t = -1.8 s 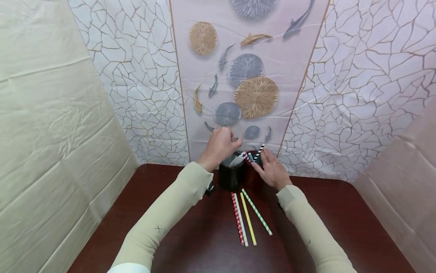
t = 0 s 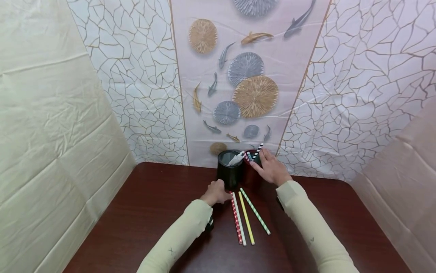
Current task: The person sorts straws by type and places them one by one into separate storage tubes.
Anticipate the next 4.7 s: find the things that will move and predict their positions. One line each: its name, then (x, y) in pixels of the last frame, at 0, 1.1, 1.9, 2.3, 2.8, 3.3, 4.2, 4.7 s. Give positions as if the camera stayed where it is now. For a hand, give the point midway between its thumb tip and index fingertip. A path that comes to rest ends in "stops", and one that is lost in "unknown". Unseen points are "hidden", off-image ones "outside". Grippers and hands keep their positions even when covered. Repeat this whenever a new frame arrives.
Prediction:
red patterned straw: (236, 218) (235, 217) (232, 218) (227, 214) (221, 204) (223, 183) (246, 136) (253, 145)
left hand: (233, 196) (235, 195) (232, 194) (228, 191) (222, 182) (223, 162) (245, 119) (253, 129)

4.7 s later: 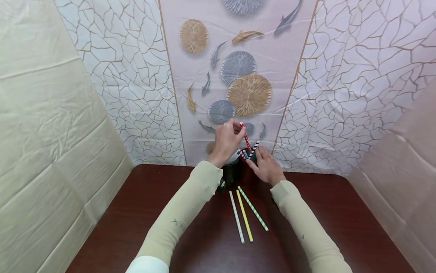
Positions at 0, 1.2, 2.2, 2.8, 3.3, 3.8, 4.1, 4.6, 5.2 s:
red patterned straw: (248, 143) (247, 153) stops
left hand: (248, 128) (234, 143) (228, 187) (234, 197) (235, 195) stops

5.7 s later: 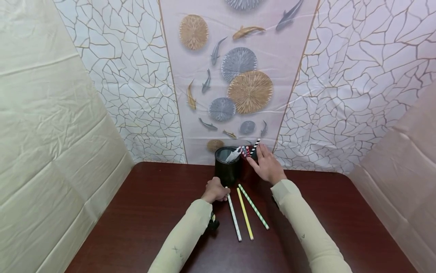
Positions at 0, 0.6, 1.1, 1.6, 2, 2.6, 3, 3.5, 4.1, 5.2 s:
white straw: (234, 214) (230, 209) (229, 202) (230, 191) (232, 177) (240, 152) (242, 141) (245, 135) (250, 142) (248, 148)
left hand: (231, 191) (228, 187) (227, 179) (227, 167) (228, 153) (234, 129) (237, 120) (242, 118) (249, 125) (248, 147)

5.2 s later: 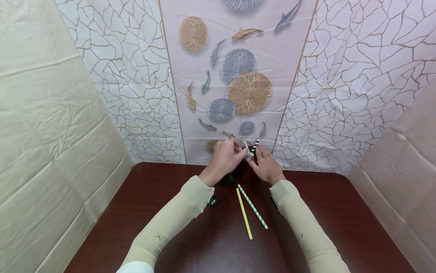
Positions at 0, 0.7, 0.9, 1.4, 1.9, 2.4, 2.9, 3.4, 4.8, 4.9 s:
left hand: (247, 147) (244, 183) (242, 188) (240, 193) stops

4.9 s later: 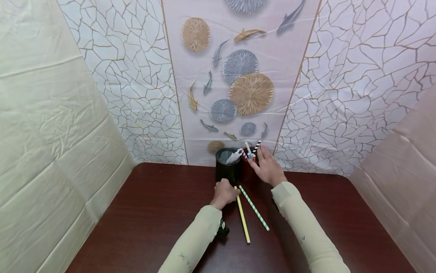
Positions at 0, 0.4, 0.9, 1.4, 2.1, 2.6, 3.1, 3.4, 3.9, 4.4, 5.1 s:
yellow straw: (242, 215) (240, 212) (236, 207) (229, 193) (226, 161) (231, 136) (241, 131) (246, 133) (250, 140) (251, 149) (251, 149)
left hand: (241, 192) (238, 191) (234, 183) (225, 169) (220, 139) (226, 115) (237, 110) (243, 114) (249, 124) (247, 127) (244, 156)

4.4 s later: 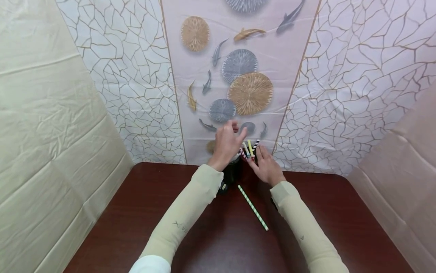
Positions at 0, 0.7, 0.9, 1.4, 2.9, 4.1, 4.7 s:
left hand: (247, 126) (243, 156) (242, 163) (243, 180) (248, 190) (246, 192) (244, 192)

